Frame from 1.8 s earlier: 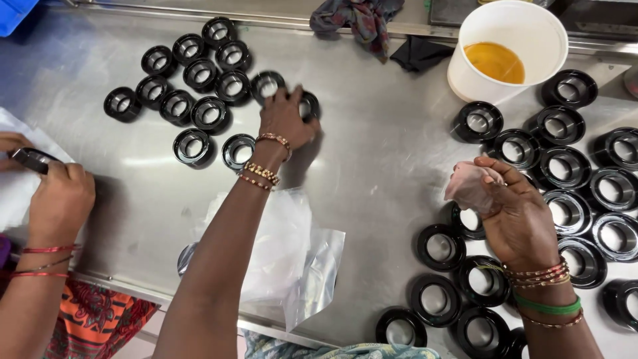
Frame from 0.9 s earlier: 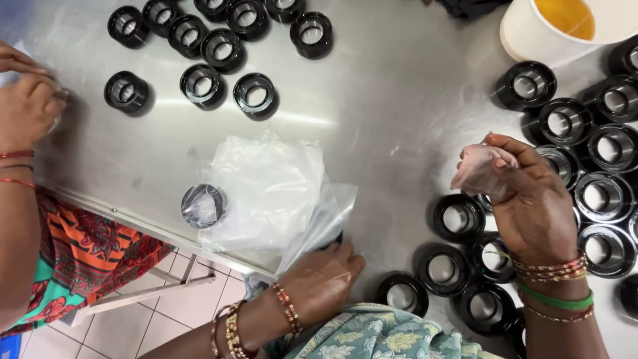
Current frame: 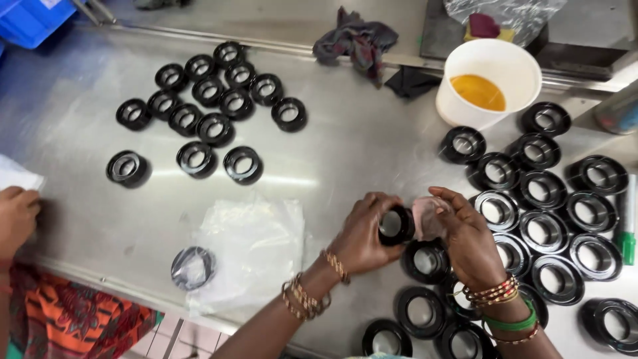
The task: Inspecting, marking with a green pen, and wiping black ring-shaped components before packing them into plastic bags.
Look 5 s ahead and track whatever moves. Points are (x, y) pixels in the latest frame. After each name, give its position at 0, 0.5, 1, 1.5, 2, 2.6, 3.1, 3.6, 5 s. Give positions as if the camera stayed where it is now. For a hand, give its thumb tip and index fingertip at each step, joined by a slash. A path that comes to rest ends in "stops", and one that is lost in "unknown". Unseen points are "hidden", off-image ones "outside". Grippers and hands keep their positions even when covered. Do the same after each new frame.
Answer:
pink wiping cloth: (430, 215) (401, 213) (403, 234) (401, 227) (464, 212) (431, 253) (402, 238) (415, 232) (452, 235)
black ring: (395, 225) (384, 224) (398, 237) (406, 222) (301, 175) (295, 182) stops
left hand: (397, 247)/(398, 203) (384, 255)/(401, 231) (412, 271)/(410, 215) (419, 257)/(396, 191) (307, 198)/(304, 155) (422, 243)/(430, 216) (392, 202)/(393, 216) (412, 261)/(412, 242) (363, 273)/(382, 226)
right hand: (440, 207)/(426, 192) (411, 204)/(391, 195) (424, 201)/(392, 203) (442, 196)/(406, 190) (476, 223)/(482, 175) (448, 254)/(434, 195) (418, 246)/(410, 243) (438, 220)/(416, 223) (469, 225)/(457, 212)

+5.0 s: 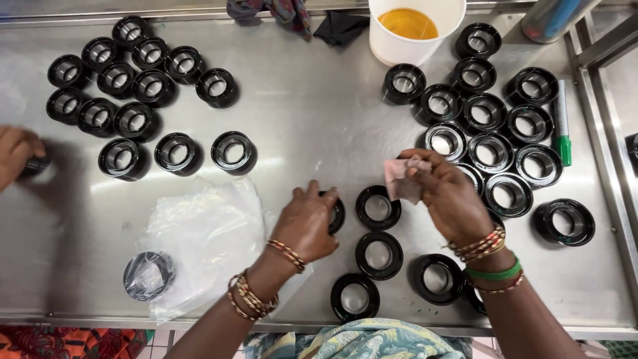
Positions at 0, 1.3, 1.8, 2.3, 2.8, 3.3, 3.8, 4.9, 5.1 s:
pink wiping cloth: (403, 178) (452, 171) (451, 169) (375, 205) (397, 177) (382, 177) (363, 205) (381, 186) (382, 189)
black ring: (232, 152) (199, 146) (164, 135) stops
black ring: (327, 212) (241, 125) (183, 99) stops
black ring: (378, 206) (378, 206) (391, 204) (373, 205) (319, 173) (202, 148) stops
black ring: hidden (413, 167) (413, 167) (413, 167) (413, 167) (338, 192) (370, 203) (222, 101) (222, 101)
black ring: (404, 83) (404, 83) (404, 83) (404, 83) (404, 83) (404, 83) (404, 83) (332, 188) (345, 196)
left hand: (326, 238)/(335, 186) (263, 147)/(240, 110) (414, 229)/(381, 183) (374, 222)/(382, 182) (336, 195)/(322, 152) (346, 220)/(333, 168) (363, 192)/(347, 189) (347, 215)/(334, 171) (335, 220)/(357, 184)
right hand: (416, 164)/(403, 155) (473, 156)/(458, 146) (465, 155)/(457, 148) (392, 170)/(364, 170) (406, 169)/(395, 154) (386, 171)/(373, 175) (378, 175)/(354, 179) (390, 179)/(379, 162) (357, 171)/(337, 169)

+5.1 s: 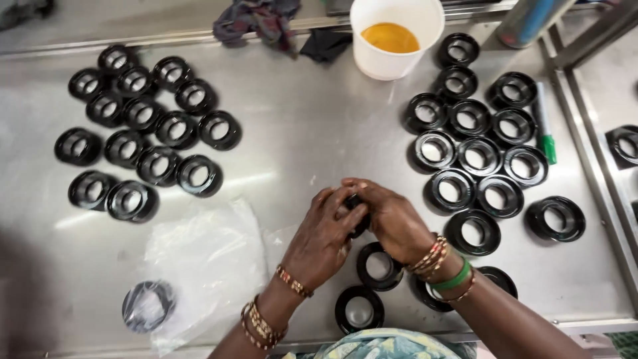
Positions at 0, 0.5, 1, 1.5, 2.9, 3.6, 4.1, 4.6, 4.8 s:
pink wiping cloth: (389, 204) (392, 213) (409, 151) (399, 187) (401, 192) (401, 195) (449, 187) (443, 193) (444, 195)
black ring: (158, 166) (158, 166) (158, 166) (158, 166) (158, 166) (158, 166) (158, 166) (158, 166) (88, 198)
black ring: (175, 130) (175, 130) (175, 130) (175, 130) (175, 130) (175, 130) (175, 130) (122, 146) (98, 151)
black ring: (218, 130) (218, 130) (218, 130) (218, 130) (218, 130) (218, 130) (218, 130) (167, 120) (142, 124)
black ring: (355, 213) (369, 210) (240, 186) stops
black ring: (435, 151) (435, 151) (426, 161) (360, 192) (272, 134) (272, 134) (251, 147) (187, 151) (163, 154)
black ring: (426, 112) (426, 112) (426, 112) (426, 112) (356, 195) (391, 194) (293, 132) (227, 130) (200, 134)
left hand: (344, 236)/(365, 200) (384, 228)/(369, 183) (350, 192)/(333, 150) (377, 217)/(361, 175) (368, 224)/(353, 170) (403, 213)/(387, 165) (314, 146)/(290, 108) (254, 140)/(226, 106) (228, 141)/(198, 109)
right hand: (364, 187)/(345, 185) (396, 198)/(380, 184) (420, 137)/(409, 130) (424, 173)/(408, 157) (405, 182)/(389, 172) (417, 184)/(396, 181) (471, 171)/(451, 161) (459, 174)/(444, 169) (462, 178)/(447, 173)

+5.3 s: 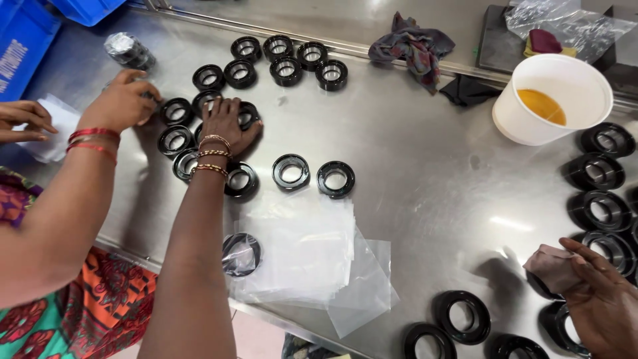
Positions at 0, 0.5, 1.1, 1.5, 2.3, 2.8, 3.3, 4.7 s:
pink wiping cloth: (553, 267) (601, 278) (526, 284) (481, 287) (551, 274) (462, 278) (547, 278) outside
black ring: (463, 316) (446, 305) (515, 280) (503, 289) (337, 126) (337, 126) hidden hidden
black ring: (588, 263) (588, 263) (588, 263) (588, 263) (433, 245) (460, 274) (445, 233) hidden
black ring: (597, 172) (597, 172) (597, 172) (597, 172) (597, 172) (597, 172) (597, 172) (586, 164)
black ring: (622, 205) (622, 205) (622, 205) (622, 205) (622, 205) (622, 205) (622, 205) (610, 216)
left hand: (263, 124)/(238, 97) (455, 324)/(456, 264) (478, 292)/(523, 269) (498, 303)/(484, 244) (430, 278)/(445, 222) (464, 293)/(480, 256) (457, 257)/(458, 209) outside
right hand: (581, 257)/(565, 244) outside/(621, 253) (527, 259)/(499, 239) (519, 264)/(484, 248) (577, 261)/(549, 246) (498, 250)/(466, 240) (585, 290)/(561, 262) outside

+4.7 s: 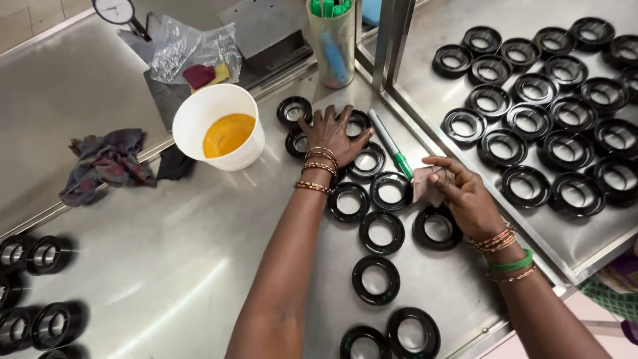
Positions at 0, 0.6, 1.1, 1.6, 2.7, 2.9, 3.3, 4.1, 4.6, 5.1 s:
pink wiping cloth: (429, 183) (404, 196) (398, 279) (380, 291) (240, 123) (214, 118) (211, 110) (204, 336) (273, 242) (239, 277)
black ring: outside outside outside outside (192, 341) (187, 349) outside (194, 351) (77, 337) outside
black ring: (376, 279) (376, 279) (376, 279) (289, 341) (184, 297) (184, 297) (184, 297) (184, 297) (184, 297) (178, 311)
black ring: (365, 347) (365, 347) (365, 347) outside (229, 325) stops
black ring: (301, 143) (266, 186) (249, 210) stops
black ring: (294, 112) (289, 157) (251, 186) stops
black ring: (356, 125) (327, 186) (299, 174) stops
black ring: (324, 175) (300, 190) (276, 205) stops
black ring: (365, 160) (355, 216) (262, 248) stops
black ring: (437, 227) (411, 239) (298, 239) stops
black ring: (413, 334) (413, 334) (413, 334) (381, 328) (306, 356) stops
left hand: (372, 133)/(349, 105) (343, 200)/(336, 172) outside/(303, 332) outside/(314, 333) (222, 357)/(168, 317) outside/(176, 330) outside/(169, 339) (201, 344)/(193, 310) (141, 321)/(106, 300) (217, 312)/(180, 287)
right hand: (430, 177)/(422, 162) (406, 188)/(401, 173) (396, 275)/(388, 257) (386, 290)/(381, 269) (238, 121)/(237, 107) (212, 123)/(209, 116) (210, 110)/(207, 100) (199, 304)/(188, 317) (273, 231)/(264, 222) (240, 266)/(227, 257)

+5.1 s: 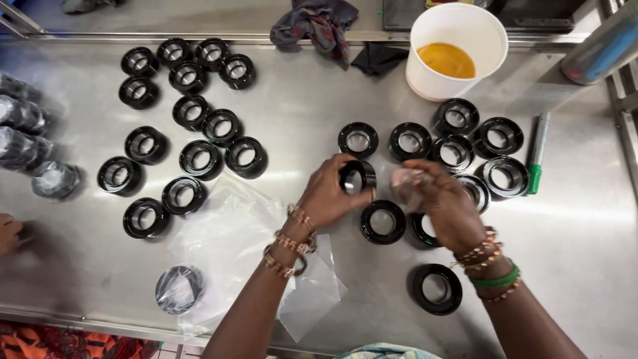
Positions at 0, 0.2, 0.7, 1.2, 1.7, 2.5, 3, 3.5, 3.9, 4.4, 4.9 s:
pink wiping cloth: (409, 185) (414, 183) (426, 178) (444, 201) (378, 206) (419, 181) (378, 214) (419, 208) (453, 202) (499, 194) (439, 185)
black ring: (356, 177) (369, 204) (325, 164) (269, 108) stops
black ring: (383, 221) (383, 221) (383, 221) (377, 217) (385, 215) (289, 138) stops
black ring: (357, 140) (357, 140) (357, 140) (357, 140) (357, 140) (366, 163) (386, 212) (389, 207) (397, 215) (321, 115) (313, 98)
black ring: (410, 141) (410, 141) (410, 141) (410, 141) (410, 141) (410, 141) (410, 141) (410, 141) (410, 141) (410, 141) (386, 173)
left hand: (371, 200)/(350, 162) (368, 224)/(374, 186) (338, 187)/(326, 142) (390, 247)/(379, 191) (379, 208)/(361, 194) (377, 183)/(370, 145) (389, 223)/(371, 182) (381, 231)/(396, 185) (397, 237)/(390, 183) (345, 147)/(343, 108) (391, 198)/(397, 153)
right hand: (420, 178)/(407, 163) (381, 176)/(360, 177) (449, 169)/(432, 159) (447, 197)/(438, 181) (395, 186)/(371, 187) (426, 170)/(419, 154) (398, 190)/(376, 182) (404, 185)/(387, 172) (409, 186)/(383, 187) (515, 184)/(498, 172) (453, 175)/(442, 162)

